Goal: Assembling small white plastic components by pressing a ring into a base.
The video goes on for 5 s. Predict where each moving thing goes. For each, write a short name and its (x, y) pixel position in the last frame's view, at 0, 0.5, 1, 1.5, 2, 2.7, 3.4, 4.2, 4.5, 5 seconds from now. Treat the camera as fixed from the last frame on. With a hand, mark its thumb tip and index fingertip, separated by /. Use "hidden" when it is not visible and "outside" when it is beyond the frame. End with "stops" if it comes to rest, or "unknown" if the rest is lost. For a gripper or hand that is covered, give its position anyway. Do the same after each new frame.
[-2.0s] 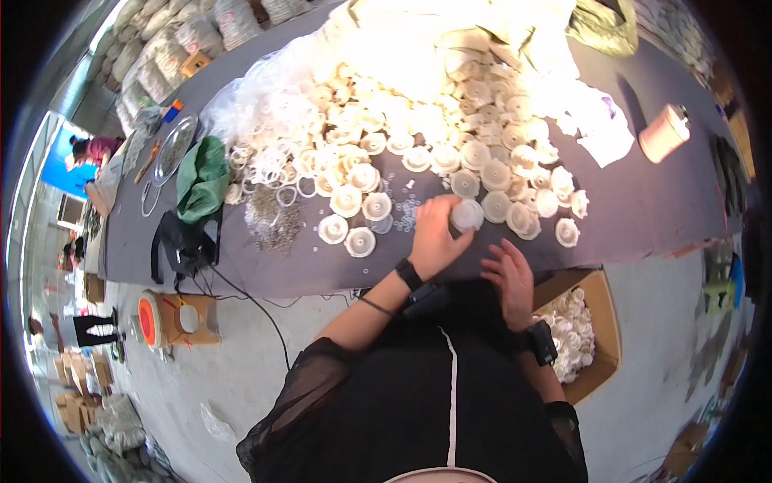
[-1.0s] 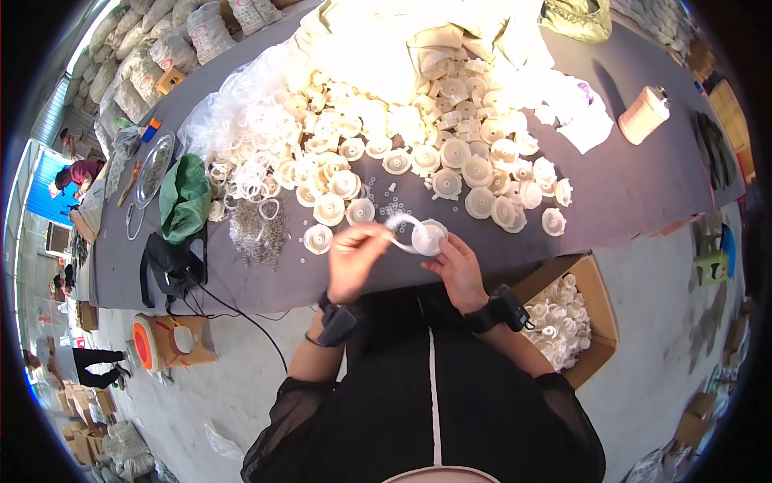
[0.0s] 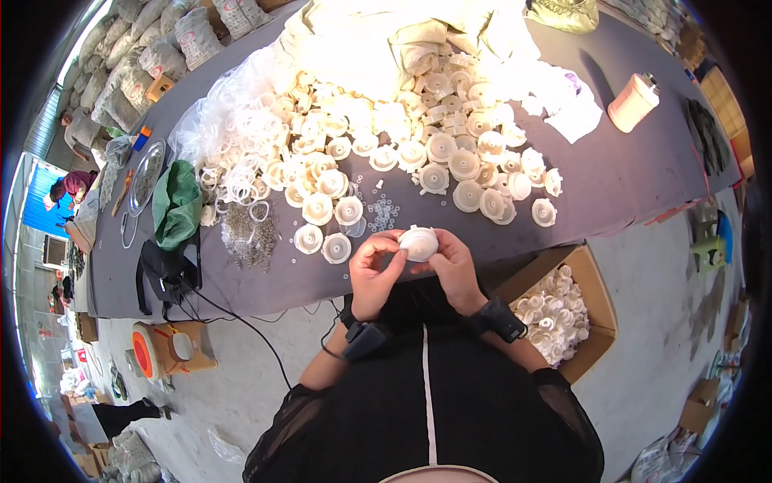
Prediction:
white round plastic base: (417, 244) (416, 250) (414, 254) (429, 268) (554, 320) hidden hidden hidden hidden hidden
thin white ring: (417, 245) (416, 251) (414, 255) (430, 267) (554, 320) hidden hidden hidden hidden hidden
white round plastic base: (433, 178) (433, 178) (433, 178) (433, 178) (437, 177) (433, 252) (424, 248) (419, 246) (412, 249) (418, 270)
thin white ring: (258, 210) (258, 210) (258, 210) (258, 210) (258, 210) (258, 210) (235, 200) (422, 267) (414, 252) (430, 262)
left hand: (404, 254)/(398, 249) (409, 263)/(400, 243) (403, 267)/(400, 243) (419, 250)/(414, 261) (428, 195)/(431, 186) (406, 233)/(413, 234) (242, 207)/(244, 205) (412, 264)/(411, 257) (400, 253)/(401, 250) (412, 249)/(413, 247)
right hand: (428, 256)/(417, 235) (428, 256)/(422, 244) (428, 257)/(421, 249) (444, 244)/(436, 256) (571, 316)/(559, 314) (438, 249)/(432, 241) (439, 248)/(426, 239) (440, 246)/(422, 239) (425, 252)/(409, 241) (443, 252)/(430, 245)

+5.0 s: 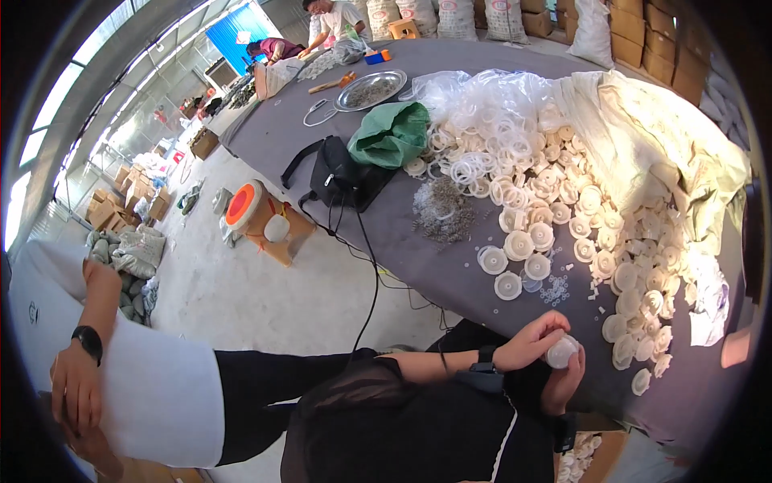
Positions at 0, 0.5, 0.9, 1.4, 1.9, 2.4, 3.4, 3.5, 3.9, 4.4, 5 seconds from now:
white round plastic base: (561, 351) (560, 358) (587, 422) hidden hidden hidden hidden hidden hidden hidden hidden
thin white ring: (561, 351) (559, 359) (585, 424) hidden hidden hidden hidden hidden hidden hidden hidden
white round plastic base: (585, 250) (585, 250) (585, 250) (585, 248) (582, 297) (573, 304) (567, 345) (566, 346) (556, 326) (573, 332) (562, 342)
thin white ring: hidden hidden hidden hidden hidden hidden (493, 191) (495, 191) (572, 294) (571, 331) (561, 343)
left hand: (565, 333)/(565, 332) (565, 349)/(557, 354) (583, 329)/(574, 331) (578, 259)/(583, 249) (573, 289)/(574, 288) (562, 292)/(564, 291) (490, 190)/(489, 187) (490, 190)/(488, 188) (553, 304)/(556, 300) (551, 338)/(562, 337) (551, 344)/(562, 332)
right hand: (575, 352)/(571, 340) (583, 350)/(570, 346) (599, 426)/(594, 417) (609, 449)/(604, 440) (636, 400)/(601, 436) (553, 455)/(535, 458) (575, 346)/(569, 337) (574, 346)/(569, 337) (567, 328)/(564, 318) (577, 337)/(577, 323) (560, 350)/(566, 335)

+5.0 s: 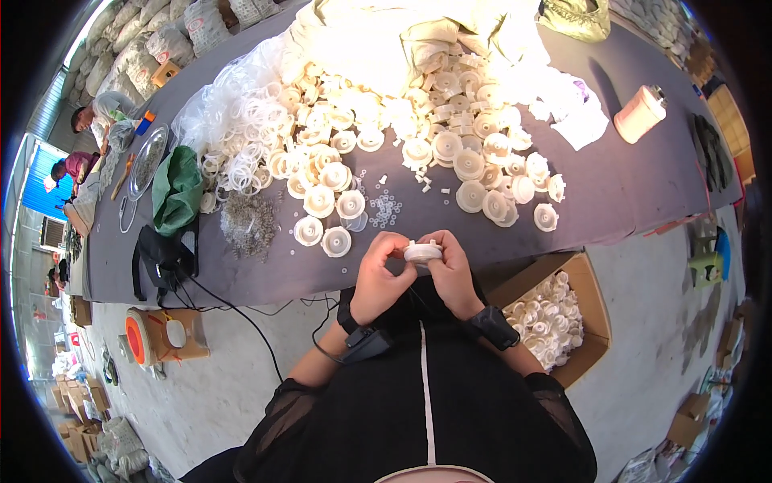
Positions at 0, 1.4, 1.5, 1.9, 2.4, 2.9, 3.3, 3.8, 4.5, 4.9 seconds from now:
white round plastic base: (422, 252) (460, 276) (472, 275) hidden hidden hidden hidden hidden hidden hidden
thin white ring: (422, 254) (460, 276) (472, 275) hidden hidden hidden hidden hidden hidden hidden
white round plastic base: (470, 197) (470, 197) (470, 197) (470, 197) (440, 234) (433, 246) (434, 248) (432, 239) (420, 239) (419, 241)
thin white ring: hidden hidden hidden hidden hidden hidden hidden (268, 159) (423, 240) (419, 242)
left hand: (412, 262)/(411, 247) (443, 258)/(443, 264) (447, 254)/(446, 259) (458, 205)/(466, 197) (424, 228)/(428, 228) (282, 174)/(281, 168) (294, 162)/(287, 155) (281, 166)/(278, 167) (404, 247)/(404, 241) (399, 250)/(403, 245)
right hand: (430, 258)/(422, 244) (471, 256)/(466, 272) (486, 253)/(479, 270) (544, 310)/(550, 308) (459, 232)/(442, 228) (453, 239)/(436, 237) (452, 240)/(436, 240) (450, 239)/(435, 235) (437, 234)/(422, 231) (435, 242)/(424, 237)

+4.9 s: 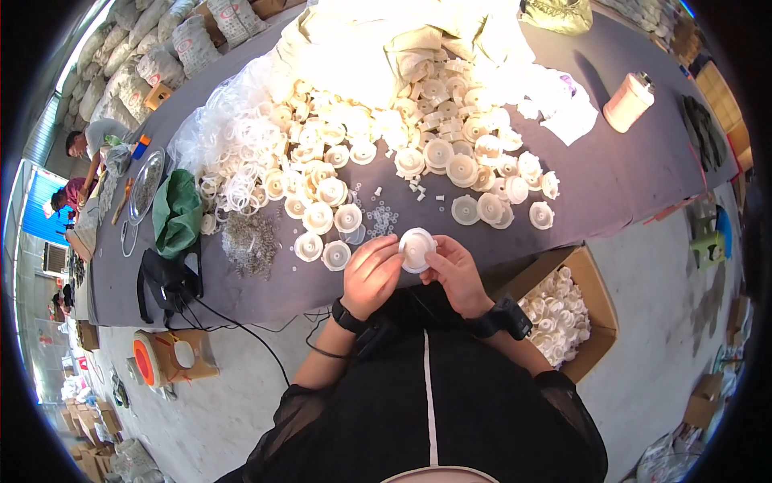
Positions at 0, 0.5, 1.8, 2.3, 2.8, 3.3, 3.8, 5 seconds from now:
white round plastic base: (490, 208) (490, 208) (487, 211) (434, 255) (553, 305) hidden hidden hidden
white round plastic base: (466, 209) (466, 209) (466, 209) (466, 209) (466, 209) (466, 209) (466, 200) (414, 241)
left hand: (397, 260)/(401, 255) (398, 254)/(395, 250) (480, 222)/(483, 206) (424, 249)/(433, 252) (424, 238)/(430, 242) (399, 219)/(398, 217) (282, 211)/(287, 211) (372, 228)/(368, 230)
right hand: (432, 250)/(421, 246) (430, 264)/(425, 257) (538, 281)/(528, 274) (449, 248)/(437, 239) (565, 298)/(555, 298) (526, 265)/(524, 258) (468, 213)/(468, 195) (433, 241)/(421, 234)

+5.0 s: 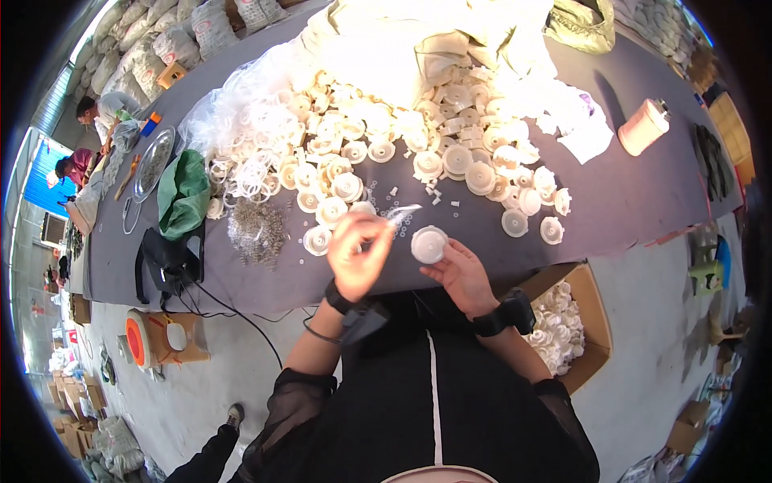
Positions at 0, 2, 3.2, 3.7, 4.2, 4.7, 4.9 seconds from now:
white round plastic base: (429, 245) (438, 259) (460, 282) (454, 294) (535, 313) hidden hidden
thin white ring: (402, 214) (442, 253) (463, 278) (457, 289) (533, 312) hidden hidden
left hand: (389, 229)/(386, 230) (426, 240)/(434, 245) (453, 259)/(459, 274) (445, 261)/(455, 283) (454, 279)/(463, 287) (442, 279)/(451, 286) (425, 275)/(434, 282)

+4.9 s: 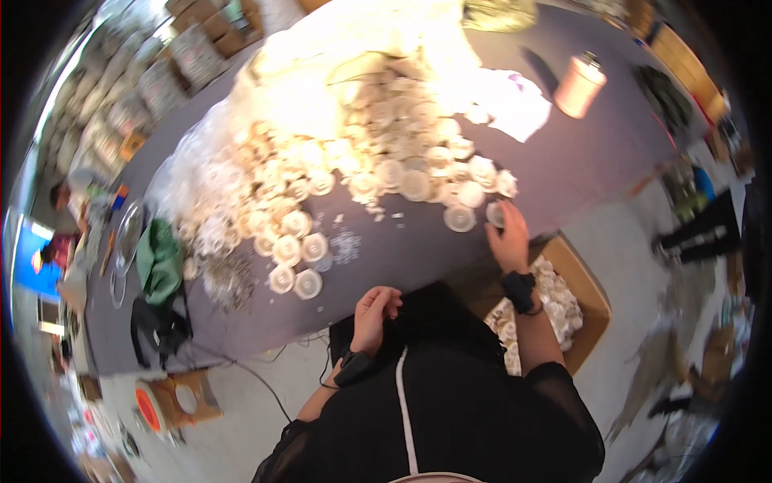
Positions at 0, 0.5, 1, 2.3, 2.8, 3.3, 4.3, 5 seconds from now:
white round plastic base: (497, 215) (452, 250) (408, 262) (414, 255) (400, 254) (384, 264) hidden hidden
thin white ring: hidden hidden hidden (218, 239) (332, 250) (368, 275) (405, 275) (394, 281)
white round plastic base: (460, 217) (460, 217) (460, 217) (460, 217) (460, 217) (460, 217) (460, 217) (451, 236)
left hand: (386, 289)/(397, 294) (306, 262)/(311, 262) (254, 275)/(252, 271) (223, 234)/(221, 234) (317, 259)/(313, 249) (355, 278)/(353, 273) (391, 279)/(392, 273) (376, 287)/(378, 281)
right hand: (495, 225)/(502, 205) (457, 243)/(449, 240) (412, 260)/(407, 258) (420, 249)/(413, 247) (408, 250)/(397, 245) (397, 256)/(384, 254) (542, 310)/(528, 314) (452, 238)/(452, 229)

